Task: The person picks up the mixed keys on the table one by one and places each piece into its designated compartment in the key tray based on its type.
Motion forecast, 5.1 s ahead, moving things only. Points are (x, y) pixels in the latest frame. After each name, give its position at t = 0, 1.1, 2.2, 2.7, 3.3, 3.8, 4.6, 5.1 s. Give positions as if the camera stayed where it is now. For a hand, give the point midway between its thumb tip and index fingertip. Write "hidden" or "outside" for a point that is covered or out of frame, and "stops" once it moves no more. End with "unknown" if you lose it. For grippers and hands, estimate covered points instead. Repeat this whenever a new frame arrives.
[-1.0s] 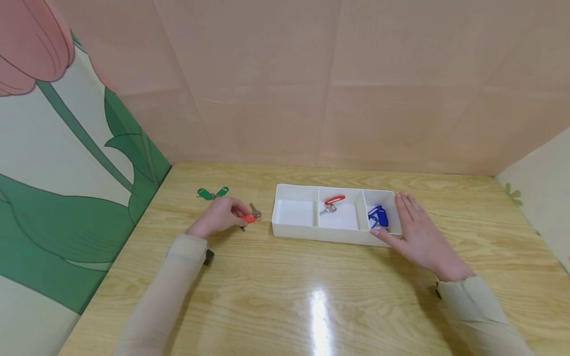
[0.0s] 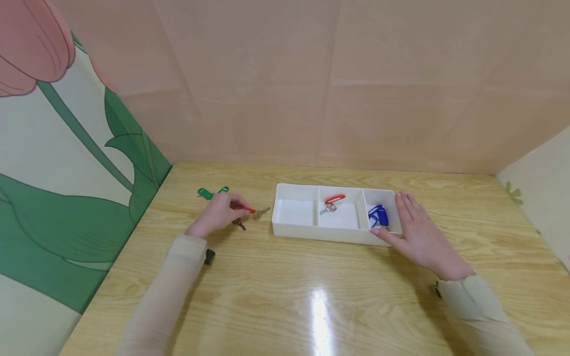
key with red tag: (255, 212) (252, 208) (255, 202) (253, 198) (254, 195) (254, 193) (256, 189) (264, 190)
left hand: (260, 212) (261, 205) (264, 198) (264, 196) (264, 193) (264, 189) (266, 184) (272, 186)

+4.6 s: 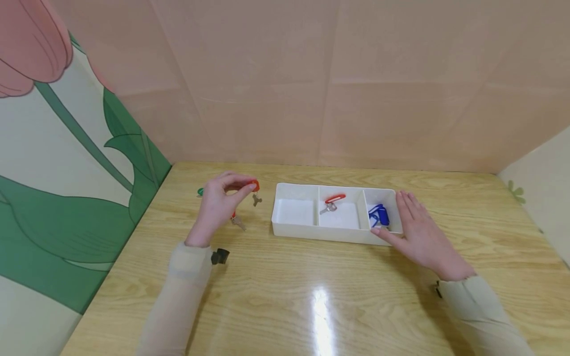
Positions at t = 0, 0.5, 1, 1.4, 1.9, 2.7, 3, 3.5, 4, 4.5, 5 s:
key with red tag: (256, 189) (263, 190) (270, 192) (276, 193) (282, 194) (296, 195) (303, 196) (314, 198) (321, 199) (330, 197) (337, 199)
left hand: (265, 184) (272, 186) (278, 188) (282, 187) (288, 187) (305, 188) (312, 189) (324, 192) (332, 194) (341, 190) (348, 191)

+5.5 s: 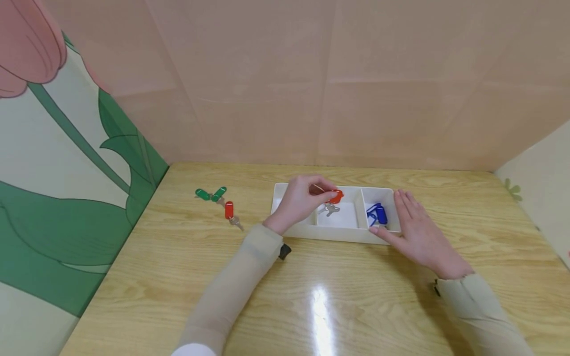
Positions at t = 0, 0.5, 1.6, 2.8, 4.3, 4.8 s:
left hand: (347, 193) (348, 187) (334, 186) (314, 185) (272, 183) (259, 183)

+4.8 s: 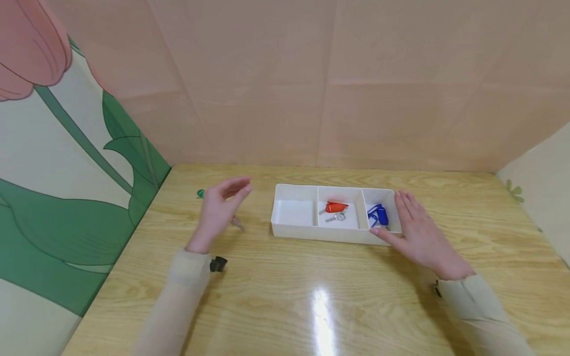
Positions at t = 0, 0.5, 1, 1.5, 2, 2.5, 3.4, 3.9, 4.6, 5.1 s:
key with red tag: (235, 221) (235, 221) (235, 221) (235, 221) (231, 215) (232, 213) (242, 218) (242, 219) (242, 219) (246, 208)
left hand: (261, 183) (256, 184) (250, 190) (245, 193) (243, 200) (243, 204) (253, 212) (254, 214) (255, 214) (256, 202)

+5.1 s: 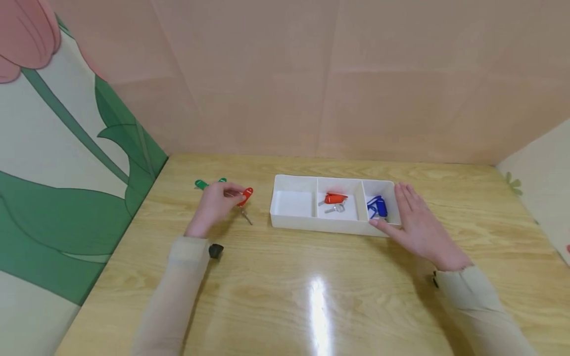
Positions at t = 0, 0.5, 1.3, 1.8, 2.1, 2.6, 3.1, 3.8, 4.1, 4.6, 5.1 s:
key with red tag: (245, 201) (249, 188) (254, 182) (257, 177) (258, 177) (266, 176) (278, 179) (292, 183) (297, 184) (308, 187) (320, 186)
left hand: (255, 194) (258, 181) (262, 174) (264, 171) (265, 169) (272, 168) (285, 170) (300, 174) (307, 175) (317, 178) (329, 177)

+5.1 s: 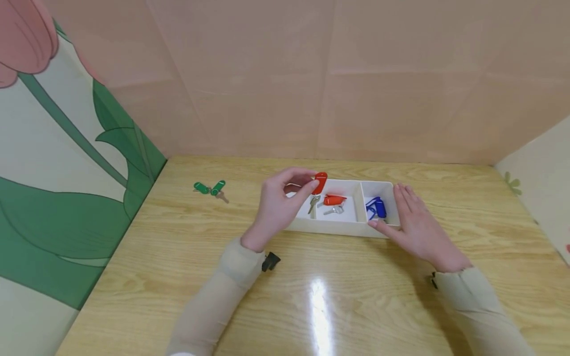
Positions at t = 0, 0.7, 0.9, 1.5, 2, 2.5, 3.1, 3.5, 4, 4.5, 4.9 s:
key with red tag: (318, 188) (337, 185) (340, 184) (342, 188) (343, 188) (343, 216) stops
left hand: (327, 179) (348, 177) (351, 177) (355, 181) (356, 181) (358, 182) (353, 181) (347, 181) (338, 178) (326, 173) (315, 171)

